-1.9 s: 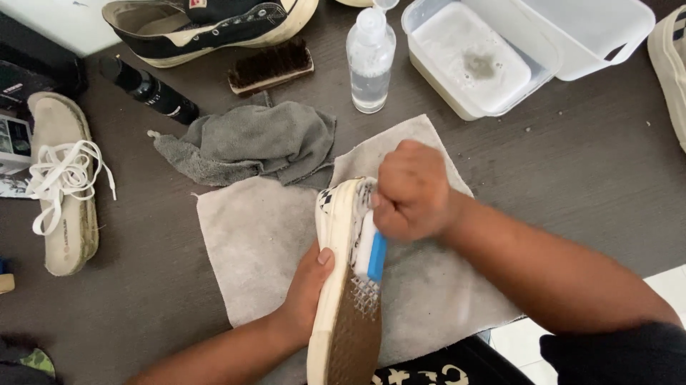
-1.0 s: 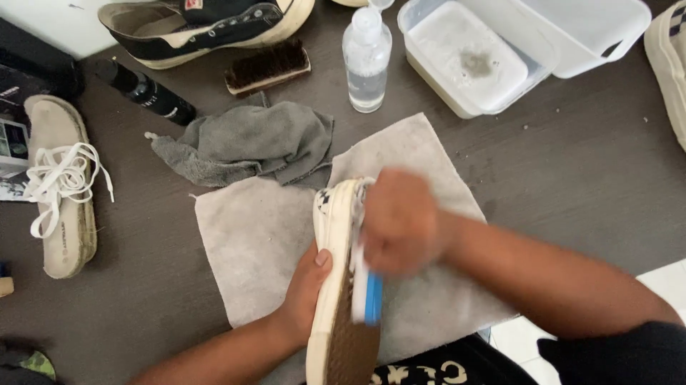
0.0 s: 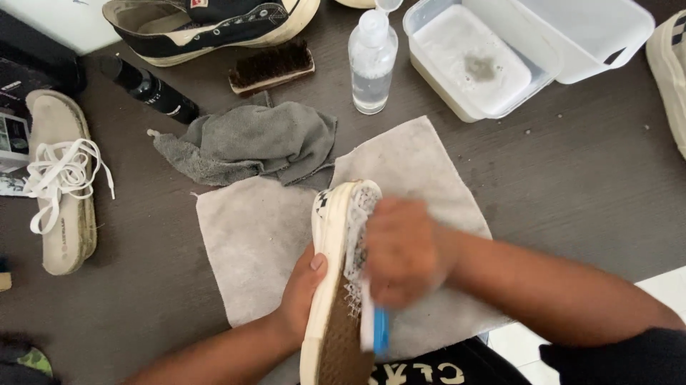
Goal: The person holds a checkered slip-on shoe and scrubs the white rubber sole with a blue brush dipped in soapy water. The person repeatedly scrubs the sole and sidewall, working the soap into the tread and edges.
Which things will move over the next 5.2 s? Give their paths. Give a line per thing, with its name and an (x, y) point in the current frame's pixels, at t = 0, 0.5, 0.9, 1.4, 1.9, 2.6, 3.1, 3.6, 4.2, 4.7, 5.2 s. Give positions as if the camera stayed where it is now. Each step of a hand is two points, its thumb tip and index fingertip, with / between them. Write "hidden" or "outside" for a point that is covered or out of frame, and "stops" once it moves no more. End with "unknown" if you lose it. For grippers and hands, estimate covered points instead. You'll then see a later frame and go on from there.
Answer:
checkered slip-on shoe: (339, 289) (344, 284) (341, 288) (342, 281) (337, 278) (336, 280) (335, 276) (330, 278) (328, 278) (334, 274) (338, 274)
blue scrub brush with white bristles: (375, 324) (381, 276) (375, 312) (378, 149) (340, 252) (342, 266) (342, 198) (332, 280) (330, 307) (342, 228) (350, 222)
left hand: (324, 258)/(352, 226) (323, 254)/(352, 229) (327, 254)/(355, 233) (320, 245)/(352, 232) (316, 243)/(344, 233) (311, 246)/(353, 224) (311, 241)/(349, 227) (305, 244)/(355, 224) (301, 242)/(360, 220) (309, 237)/(345, 224) (317, 235)/(347, 222)
right hand: (364, 276)/(379, 274) (381, 236)/(397, 232) (373, 250)/(390, 262) (390, 175)/(400, 172) (365, 265)/(343, 233) (368, 273)/(345, 247) (367, 218)/(354, 184) (357, 285)/(338, 258) (357, 305)/(327, 283) (364, 238)/(342, 203) (377, 218)/(345, 195)

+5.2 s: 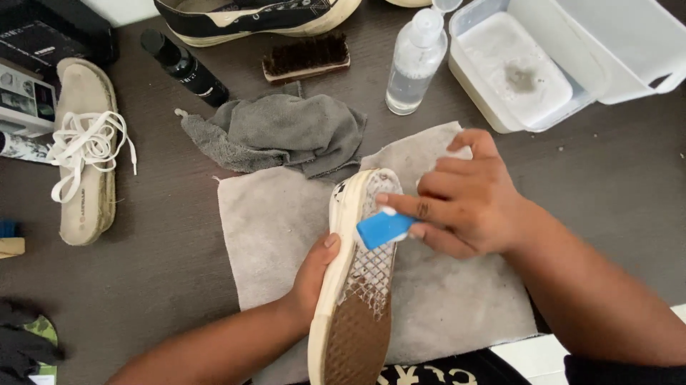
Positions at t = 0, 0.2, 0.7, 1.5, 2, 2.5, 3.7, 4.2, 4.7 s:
blue scrub brush with white bristles: (383, 228) (376, 230) (369, 288) (358, 316) (370, 273) (351, 328) (372, 234) (352, 331) (377, 217)
left hand: (338, 237)/(368, 226) (337, 235)/(369, 225) (343, 236)/(363, 239) (340, 242)/(357, 238) (337, 239)/(359, 226) (336, 241)/(358, 231) (334, 239)/(360, 223) (332, 241)/(352, 234) (334, 244)/(362, 232)
right hand: (411, 227)/(380, 200) (395, 198)/(376, 184) (388, 216)/(391, 228) (370, 241)/(392, 244) (390, 232)/(410, 234) (393, 256)/(405, 262) (391, 191)/(403, 199) (351, 259)/(382, 259) (393, 184)/(409, 188)

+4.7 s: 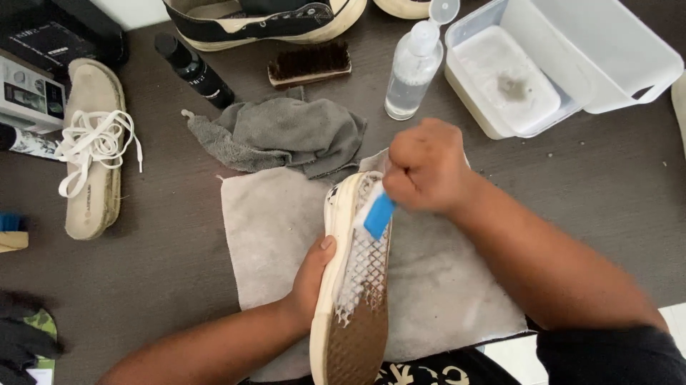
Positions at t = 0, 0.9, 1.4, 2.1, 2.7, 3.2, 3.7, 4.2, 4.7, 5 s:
blue scrub brush with white bristles: (376, 214) (378, 268) (376, 283) (376, 300) (390, 223) (387, 237) (381, 246) (398, 210) (392, 266) (394, 271)
left hand: (334, 241)/(361, 230) (328, 242)/(367, 241) (327, 243)/(360, 239) (324, 243)/(369, 231) (329, 247)/(362, 239) (327, 247)/(371, 241) (332, 248)/(369, 242) (330, 250)/(366, 239) (338, 253)/(362, 242) (338, 252)/(365, 236)
right hand: (391, 182)/(407, 186) (382, 225)/(400, 228) (379, 230)/(407, 227) (370, 247)/(394, 246) (409, 182)/(424, 184) (400, 192)/(413, 195) (395, 187)/(416, 192) (407, 177)/(427, 177) (396, 204)/(418, 204) (393, 205)/(417, 211)

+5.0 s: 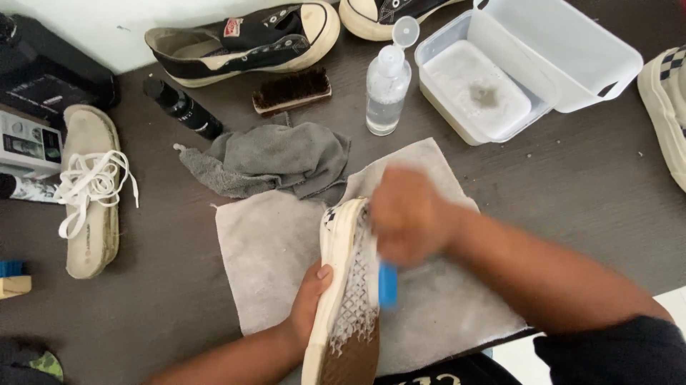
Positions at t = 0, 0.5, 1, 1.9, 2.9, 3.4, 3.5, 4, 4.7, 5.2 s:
blue scrub brush with white bristles: (384, 282) (392, 221) (387, 295) (382, 306) (386, 308) (388, 234) (383, 296) (391, 229) (385, 279) (389, 230)
right hand: (378, 218)/(401, 221) (388, 191)/(412, 189) (380, 236)/(400, 235) (387, 261)/(406, 262) (369, 248)/(388, 243) (394, 193)/(411, 189) (378, 235)/(394, 226) (391, 188)/(412, 188) (379, 221)/(401, 217) (391, 189)/(411, 195)

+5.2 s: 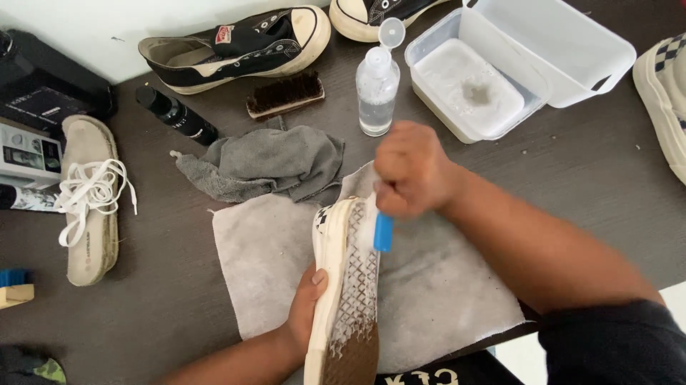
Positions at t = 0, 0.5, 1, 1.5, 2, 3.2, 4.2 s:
blue scrub brush with white bristles: (381, 229) (378, 290) (375, 257) (379, 242) (372, 299) (377, 280) (374, 292)
left hand: (327, 274)/(346, 248) (327, 273)/(350, 250) (327, 271)/(352, 252) (329, 273)/(354, 247) (329, 271)/(352, 251) (327, 275)/(352, 251) (334, 272)/(358, 260)
right hand: (381, 188)/(401, 193) (364, 226)/(388, 223) (371, 199)/(394, 202) (370, 206)/(387, 204) (362, 237)/(377, 236) (379, 215)/(389, 218) (371, 225)/(389, 226)

